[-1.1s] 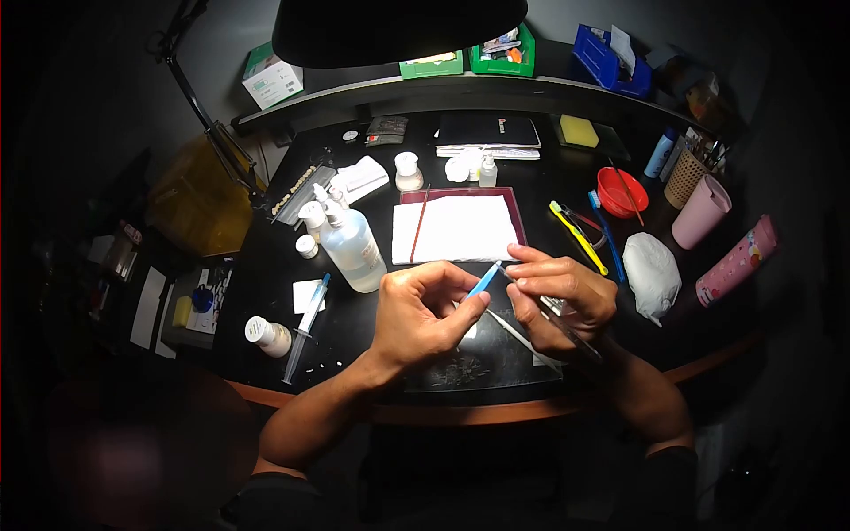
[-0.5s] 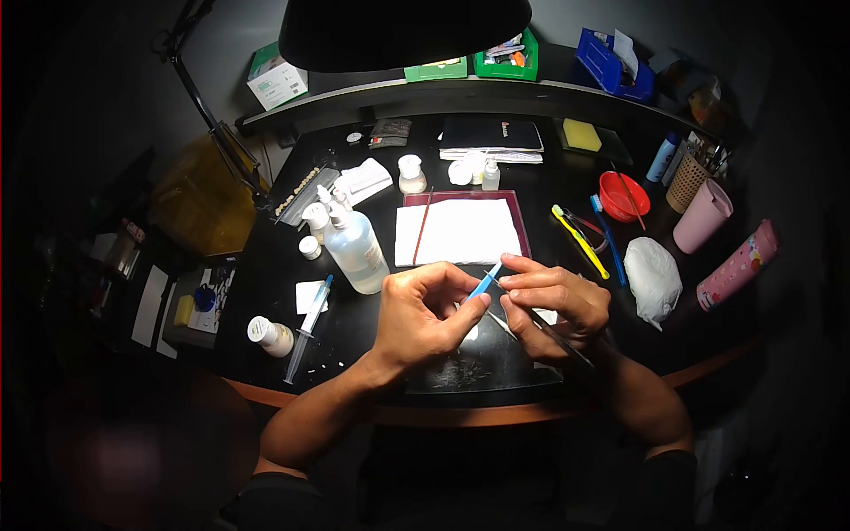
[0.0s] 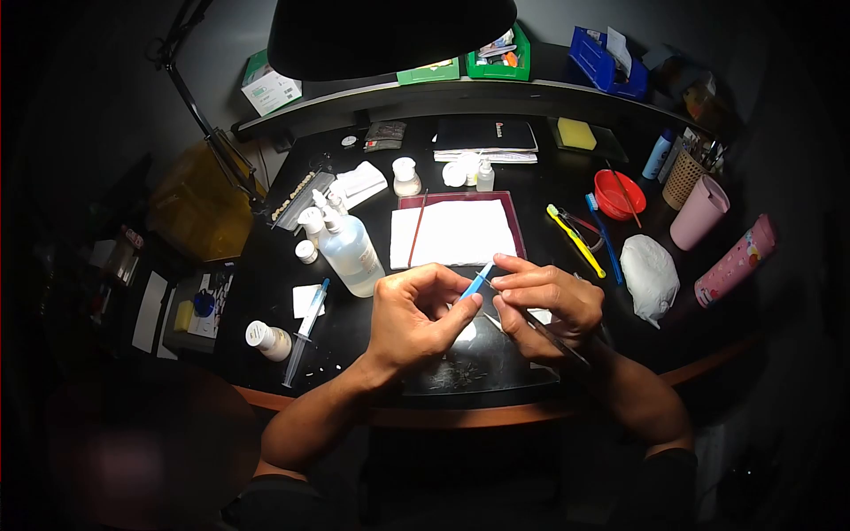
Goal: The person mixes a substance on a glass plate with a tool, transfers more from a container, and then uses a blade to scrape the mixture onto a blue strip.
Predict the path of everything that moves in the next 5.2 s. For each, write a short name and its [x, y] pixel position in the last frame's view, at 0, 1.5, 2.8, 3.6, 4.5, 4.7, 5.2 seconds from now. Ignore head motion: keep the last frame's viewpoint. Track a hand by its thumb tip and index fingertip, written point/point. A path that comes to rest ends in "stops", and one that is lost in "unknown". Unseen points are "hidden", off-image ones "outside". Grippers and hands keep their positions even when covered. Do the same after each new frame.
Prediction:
metal scalpel blade tool: [538, 325] [547, 309] [543, 320] [548, 309] [546, 315] [535, 335] [537, 328]
left hand: [477, 300]/[470, 295] [479, 300]/[474, 301] [468, 284]/[479, 301] [468, 285]/[478, 302] [476, 301]/[470, 298] stops
right hand: [504, 301]/[508, 293] [516, 285]/[517, 279] [508, 298]/[511, 290] [514, 285]/[517, 277] [511, 291]/[516, 284] [498, 312]/[501, 304] [502, 303]/[506, 298]

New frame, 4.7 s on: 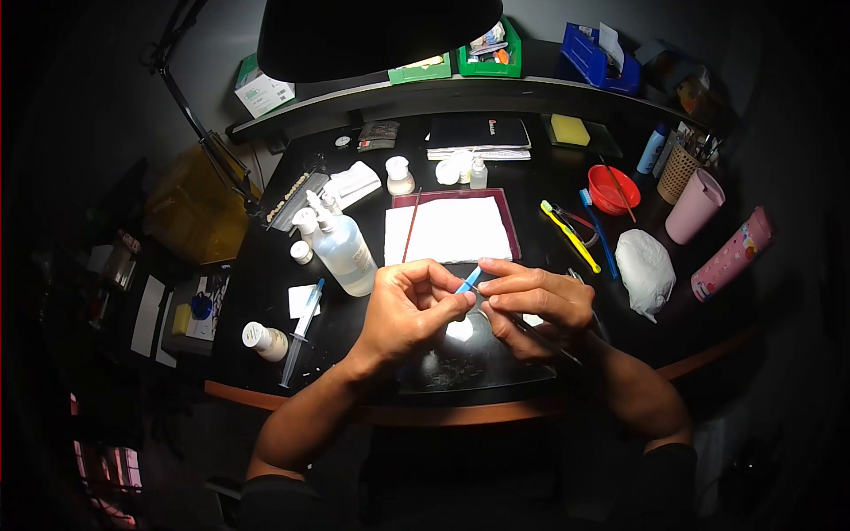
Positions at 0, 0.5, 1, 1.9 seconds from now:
metal scalpel blade tool: [529, 331] [531, 324] [531, 324] [544, 308]
right hand: [491, 308]/[494, 301] [495, 300]/[498, 295] [495, 299]/[499, 293] [504, 287]/[509, 280]

